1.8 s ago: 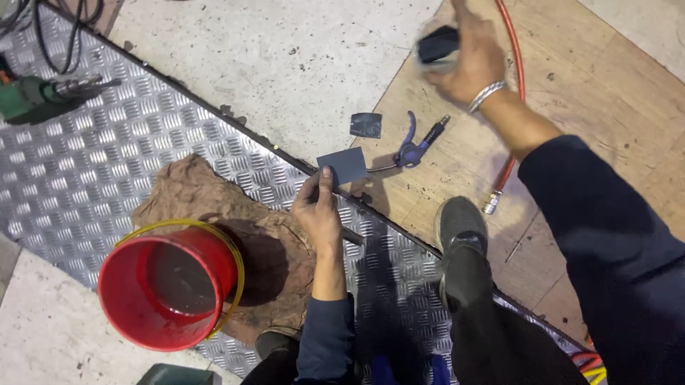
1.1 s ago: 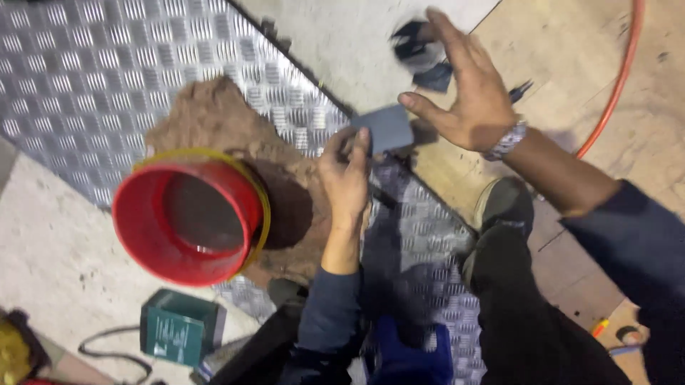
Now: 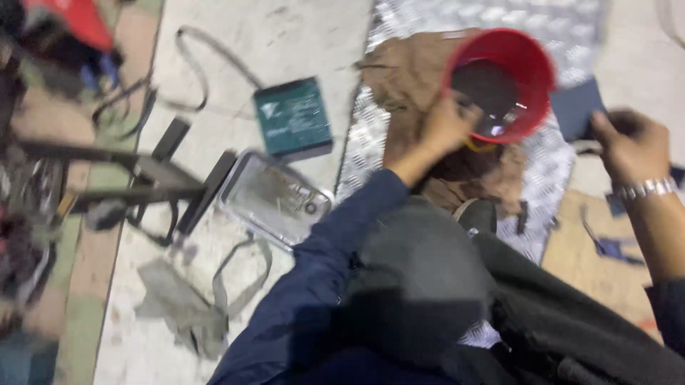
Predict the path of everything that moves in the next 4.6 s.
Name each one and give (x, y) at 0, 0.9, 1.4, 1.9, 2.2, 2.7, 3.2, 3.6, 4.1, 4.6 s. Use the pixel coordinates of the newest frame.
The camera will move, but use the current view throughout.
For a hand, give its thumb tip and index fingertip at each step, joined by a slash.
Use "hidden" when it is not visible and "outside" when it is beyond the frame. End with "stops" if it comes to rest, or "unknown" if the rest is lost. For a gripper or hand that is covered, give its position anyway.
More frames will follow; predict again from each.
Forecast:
grey sandpaper piece: (577, 109) (417, 148) (421, 154) (440, 151) (456, 155) (623, 138) (588, 223) (528, 224) (531, 214) (524, 216)
metal tray of spokes: (275, 200) (273, 196) (270, 197) (271, 202) (271, 198) (445, 108) (510, 211) (484, 191) stops
left hand: (478, 110)/(470, 103) (281, 228)/(281, 227) (272, 227)/(259, 233) (261, 237)/(247, 233) (261, 234)/(242, 227) (394, 130)/(380, 118) (481, 193)/(477, 181) (467, 184)/(457, 174) (476, 189)/(477, 179) (472, 190)/(466, 183)
right hand: (590, 119)/(590, 124) (434, 147)/(434, 140) (437, 151)/(438, 147) (457, 151)/(459, 150) (475, 154)/(476, 156) (626, 157)/(638, 153) (587, 234)/(583, 235) (526, 240)/(527, 243) (528, 228)/(530, 228) (529, 226)/(532, 226)

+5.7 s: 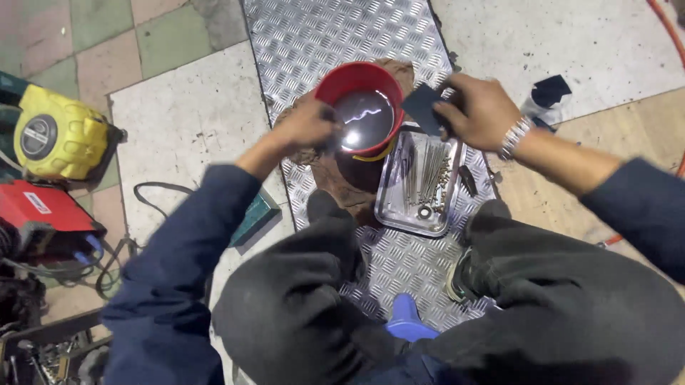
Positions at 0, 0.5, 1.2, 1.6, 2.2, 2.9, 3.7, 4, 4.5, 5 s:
grey sandpaper piece: (425, 108) (387, 109) (351, 109) (339, 102) (339, 104) (332, 94) (344, 120) (332, 107) (336, 113) (329, 125)
thin metal spoke: (353, 121) (344, 111) (354, 90) (341, 78) (335, 86) (334, 77) (344, 100) (336, 109) (343, 108) (335, 109)
left hand: (344, 136)/(344, 138) (329, 125)/(326, 123) (340, 116)/(340, 111) (340, 101)/(337, 108) (330, 112)/(328, 119) (334, 106)/(337, 116) (349, 126)/(350, 128) (338, 136)/(339, 139) (345, 136)/(345, 141) (339, 142)/(347, 146)
right hand: (433, 108)/(434, 98) (380, 127)/(379, 124) (359, 96)/(356, 99) (350, 101)/(347, 95) (351, 101)/(348, 97) (339, 93)/(337, 86) (337, 97)/(341, 100) (329, 102)/(333, 107) (334, 102)/(339, 108) (333, 110)/(336, 117)

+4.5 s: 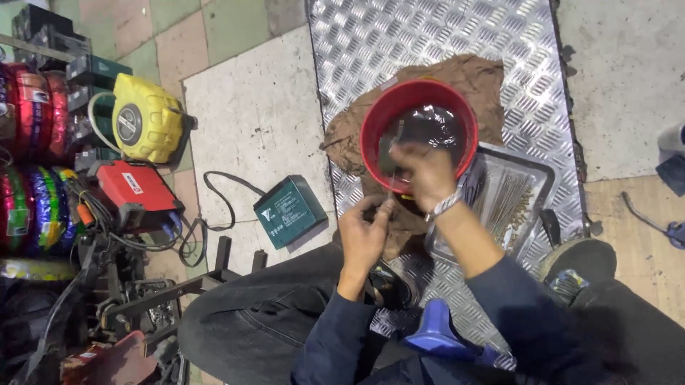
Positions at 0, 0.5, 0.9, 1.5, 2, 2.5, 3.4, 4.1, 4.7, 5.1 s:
grey sandpaper piece: (387, 156) (377, 171) (382, 154) (379, 171) (400, 139) (376, 178) (401, 141) (404, 135) (388, 162) (372, 185)
thin metal spoke: (395, 156) (385, 154) (385, 157) (388, 154) (403, 168) (386, 157) (397, 168) (404, 168) (397, 157) (376, 155)
left hand: (391, 199)/(391, 200) (385, 198)/(394, 201) (380, 196)/(390, 201) (392, 201)/(396, 202) (397, 212)/(396, 213) (382, 201)/(392, 208) (380, 205)/(390, 210) (397, 213)/(399, 205) (384, 203)/(378, 205) (388, 211)/(372, 212)
right hand: (385, 145)/(392, 147) (383, 155)/(388, 158) (390, 146)/(393, 145) (385, 156)/(391, 156) (399, 139)/(405, 138) (381, 164)/(387, 162) (400, 134)/(402, 137) (405, 127)/(410, 129) (387, 154)/(392, 160) (375, 170)/(382, 170)

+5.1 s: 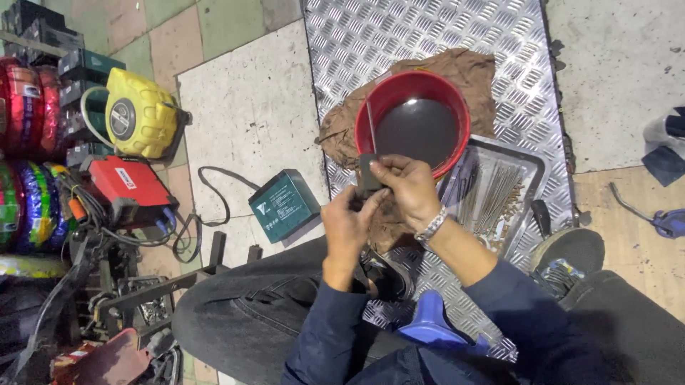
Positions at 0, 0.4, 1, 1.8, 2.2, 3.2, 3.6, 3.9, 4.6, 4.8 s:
grey sandpaper piece: (369, 172) (350, 225) (363, 219) (383, 144) (381, 143) (369, 163) (394, 133) (376, 156) (376, 161) (390, 134)
thin metal spoke: (374, 141) (334, 220) (341, 203) (384, 166) (384, 169) (379, 153) (396, 169) (383, 153) (382, 149) (391, 162)
left hand: (385, 196)/(369, 198) (307, 180)/(305, 180) (322, 189)/(320, 192) (379, 196)/(379, 198) (380, 198)/(379, 200) (374, 193)/(380, 203) (395, 211)/(396, 212) (382, 203)/(384, 204) (377, 196)/(377, 197) (386, 202)/(389, 200)
right hand: (372, 157)/(379, 158) (347, 220)/(348, 212) (356, 210)/(359, 205) (392, 129)/(393, 132) (382, 129)/(382, 134) (375, 146)/(374, 147) (400, 122)/(401, 129) (382, 139)/(384, 141) (382, 143)/(382, 145) (395, 124)/(394, 127)

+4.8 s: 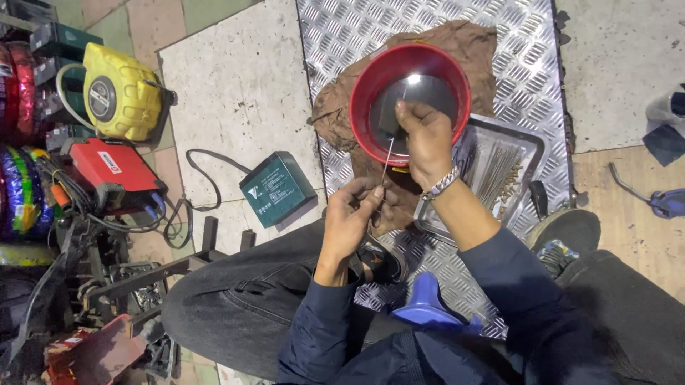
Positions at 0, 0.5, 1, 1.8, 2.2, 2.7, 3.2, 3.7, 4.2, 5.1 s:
grey sandpaper piece: (390, 117) (382, 149) (359, 185) (434, 120) (416, 94) (385, 131) (400, 99) (388, 115) (400, 74) (415, 69)
thin metal spoke: (391, 147) (388, 139) (347, 168) (389, 130) (401, 124) (392, 113) (391, 124) (394, 110) (388, 107) (395, 106)
left hand: (385, 189)/(388, 186) (387, 196)/(382, 196) (336, 173)/(340, 167) (351, 150)/(359, 143) (382, 157)/(388, 156) (377, 148)/(385, 149) (374, 150)/(384, 155) (372, 145)/(380, 154) (370, 131)/(380, 142) (372, 135)/(378, 137)
right hand: (395, 106)/(394, 108) (386, 129)/(381, 137) (355, 176)/(348, 176) (433, 106)/(444, 94) (431, 82)/(425, 85) (388, 120)/(397, 118) (402, 95)/(404, 98) (395, 103)/(398, 106) (402, 73)/(404, 80) (412, 69)/(417, 79)

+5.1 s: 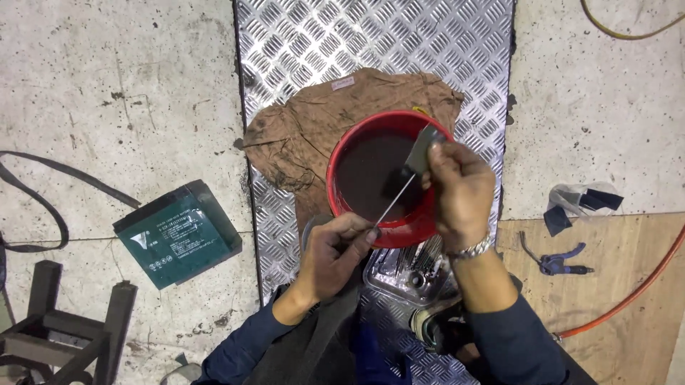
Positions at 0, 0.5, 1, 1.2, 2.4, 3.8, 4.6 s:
grey sandpaper piece: (424, 150) (409, 158) (413, 153) (388, 174) (389, 193) (396, 182) (376, 193)
thin metal spoke: (400, 192) (419, 159) (418, 158) (407, 158) (360, 188) (372, 205) (360, 202)
left hand: (374, 229)/(380, 231) (368, 222)/(373, 227) (358, 216)/(362, 224) (361, 215)/(362, 209) (343, 199)/(345, 191) (358, 217)/(367, 207) (354, 212)/(357, 202)
right hand: (425, 153)/(420, 159) (419, 155)/(416, 160) (413, 158)/(410, 162) (398, 169)/(396, 174) (390, 186)/(394, 184) (388, 180)/(391, 168) (372, 188)/(379, 180)

